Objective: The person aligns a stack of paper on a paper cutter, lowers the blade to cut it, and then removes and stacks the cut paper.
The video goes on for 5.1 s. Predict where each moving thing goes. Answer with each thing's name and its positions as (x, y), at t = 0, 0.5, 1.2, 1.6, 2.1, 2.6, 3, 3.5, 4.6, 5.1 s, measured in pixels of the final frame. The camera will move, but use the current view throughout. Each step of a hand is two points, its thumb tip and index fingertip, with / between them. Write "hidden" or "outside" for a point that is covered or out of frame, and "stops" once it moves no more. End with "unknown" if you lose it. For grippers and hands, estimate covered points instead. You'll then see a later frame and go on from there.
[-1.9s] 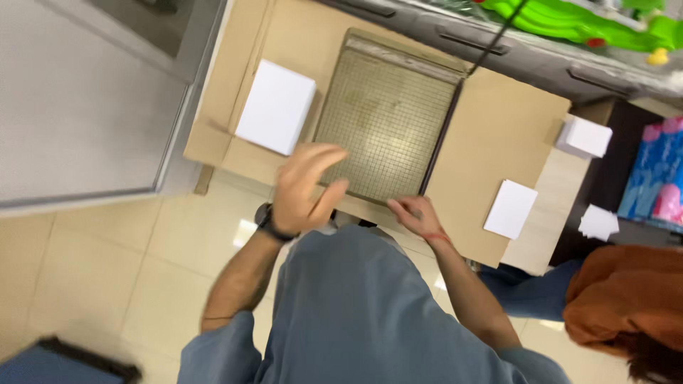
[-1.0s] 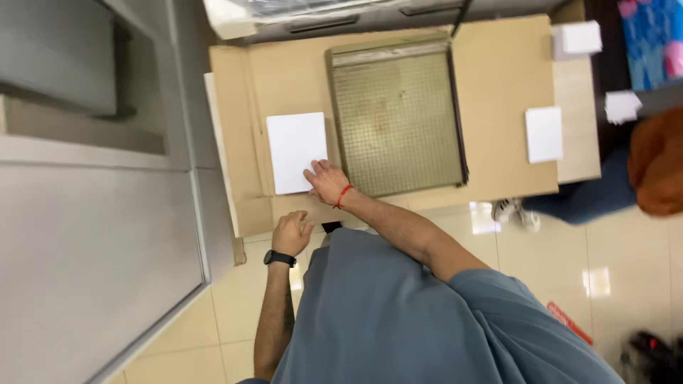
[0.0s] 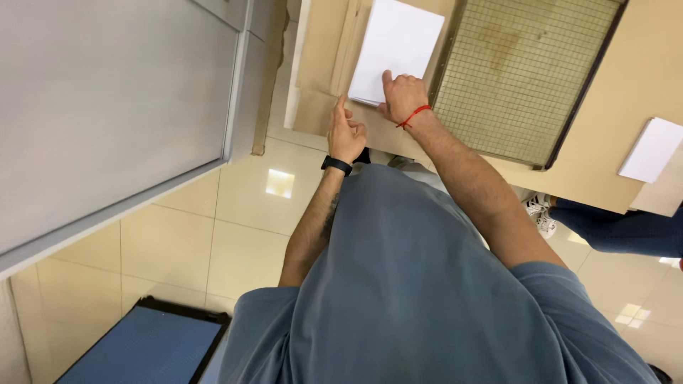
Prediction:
thin batch of white paper sheets: (397, 51) (399, 57) (397, 60) (392, 59) (394, 55) (394, 51) (394, 51) (388, 55) (510, 128) (485, 119)
left hand: (359, 127)/(342, 95) (359, 123)/(341, 95) (360, 95)/(357, 89) (355, 90)/(360, 86) (352, 91)/(358, 87) (358, 90)/(359, 86) (357, 90)/(358, 87) (368, 94)/(370, 94) (466, 116)/(478, 110) (453, 111)/(461, 104)
right hand: (379, 109)/(387, 73) (384, 105)/(399, 87) (381, 107)/(397, 83) (370, 106)/(397, 84) (368, 103)/(393, 84) (363, 97)/(391, 86) (367, 94)/(392, 85) (374, 116)/(383, 72) (542, 136)/(547, 129) (514, 125)/(517, 115)

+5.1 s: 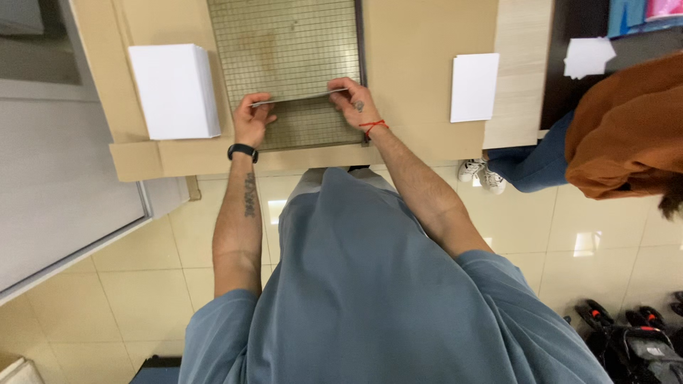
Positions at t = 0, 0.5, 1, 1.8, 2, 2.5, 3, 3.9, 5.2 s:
thin batch of white paper sheets: (299, 98) (304, 83) (320, 64) (296, 71) (314, 66) (330, 68) (348, 86) (361, 20) (351, 10)
left hand: (266, 101)/(268, 93) (272, 84)/(275, 78) (275, 90)/(277, 89) (268, 93)/(268, 104) (279, 101)/(287, 116) (306, 102)/(307, 117) (312, 93)/(307, 104) (324, 50)/(330, 18) (325, 47)/(322, 10)
right hand: (330, 94)/(325, 84) (336, 84)/(333, 77) (344, 85)/(345, 77) (316, 113)/(317, 117) (320, 114)/(324, 117) (317, 116)/(320, 120) (379, 101)/(386, 102) (388, 43)/(393, 52) (364, 35)/(369, 42)

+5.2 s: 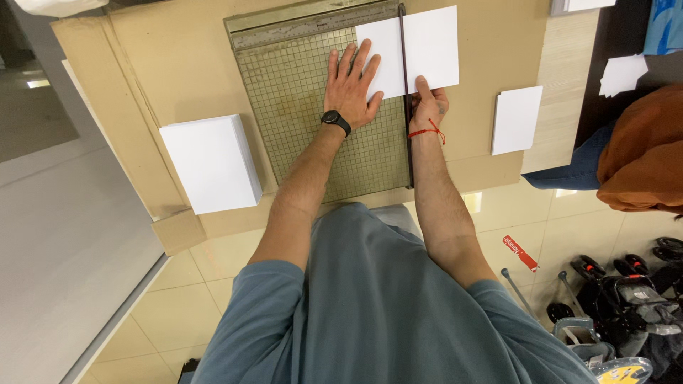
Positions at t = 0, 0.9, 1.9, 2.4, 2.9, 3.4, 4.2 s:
black paper cutter blade arm: outside outside outside outside outside outside (406, 95)
left hand: (382, 93)/(378, 55) (381, 91)/(377, 54) (383, 91)/(379, 53) (378, 87)/(381, 47) (379, 79)/(383, 39) (386, 85)/(386, 45) (389, 89)/(388, 53)
right hand: (419, 74)/(422, 80) (417, 74)/(421, 82) (461, 101)/(458, 102) outside unknown

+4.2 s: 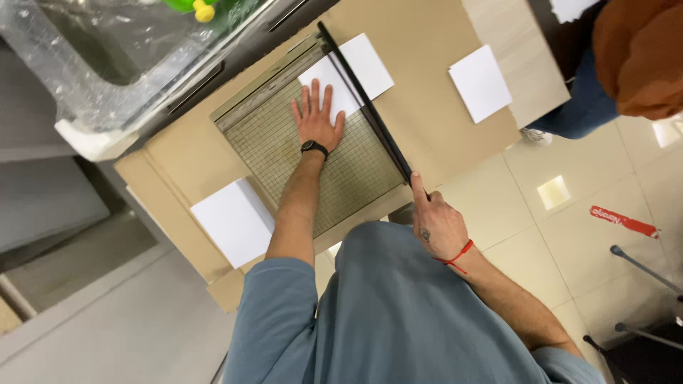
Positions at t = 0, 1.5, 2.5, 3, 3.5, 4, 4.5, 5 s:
thin batch of white paper sheets: (347, 77) (344, 76) (355, 70) (343, 68) (344, 74) (352, 71) (370, 65) (406, 104)
black paper cutter blade arm: (371, 110) (373, 106) (389, 115) outside outside (323, 16) hidden hidden
left hand: (344, 110)/(330, 83) (351, 94)/(333, 67) (358, 93)/(340, 64) (338, 87)/(327, 64) (338, 91)/(327, 68) (339, 94)/(335, 69) (361, 85)/(354, 49) unknown
right hand: (417, 210)/(416, 174) (424, 196)/(423, 168) (439, 193)/(448, 183) outside outside (372, 94)/(374, 94) (395, 80)/(395, 85) (447, 174)/(457, 186)

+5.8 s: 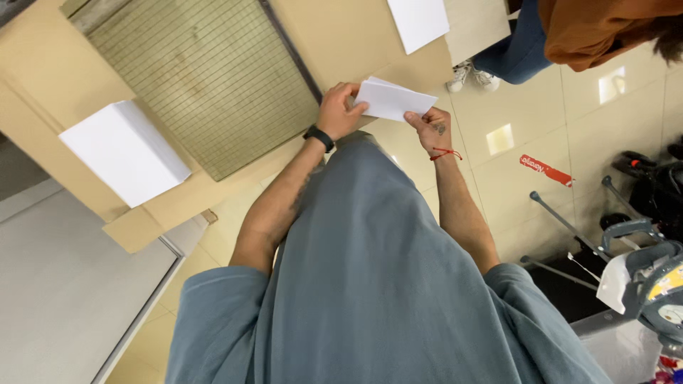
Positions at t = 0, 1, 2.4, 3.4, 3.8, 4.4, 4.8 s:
thin batch of white paper sheets: (394, 100) (258, 90) (395, 28) outside outside hidden hidden
small stack of half-size white paper: (418, 21) (418, 21) (418, 21) (418, 21) (418, 21) (429, 52) (429, 117)
left hand: (367, 105)/(361, 86) (242, 99)/(239, 88) (250, 111)/(252, 108) (279, 122)/(276, 117) (344, 54)/(348, 31) (408, 49)/(416, 9) (409, 114)/(414, 79)
right hand: (403, 112)/(407, 111) (280, 81)/(272, 73) (405, 50)/(407, 52) (419, 67)/(415, 80) (421, 81)/(419, 94) (435, 88)/(429, 92) (433, 118)/(433, 115)

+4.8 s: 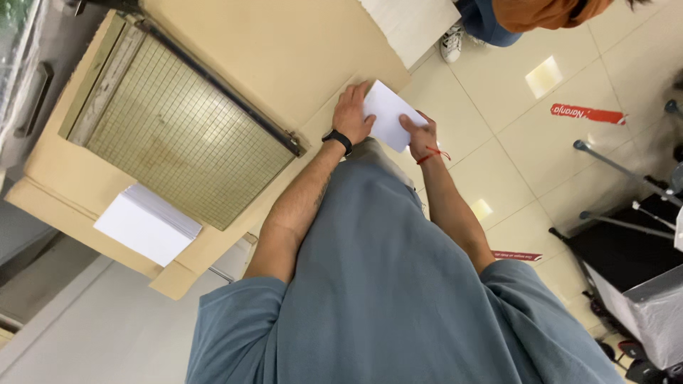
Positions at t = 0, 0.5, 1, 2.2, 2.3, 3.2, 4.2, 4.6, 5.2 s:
small stack of half-size white paper: (393, 115) (252, 134) (182, 154) (191, 147) (191, 147) (182, 149) (188, 136) (185, 141) (193, 119)
left hand: (374, 116)/(367, 81) (257, 135)/(251, 125) (187, 154)/(181, 150) (195, 155)/(188, 145) (194, 153)/(188, 144) (198, 150)/(186, 146) (195, 130)/(187, 130) (194, 136)/(185, 133) (205, 126)/(192, 109)
right hand: (398, 115)/(401, 110) (266, 133)/(257, 127) (200, 149)/(191, 133) (211, 132)/(197, 126) (209, 131)/(197, 126) (202, 130)/(194, 125) (210, 127)/(197, 125) (218, 122)/(196, 129) (225, 123)/(210, 105)

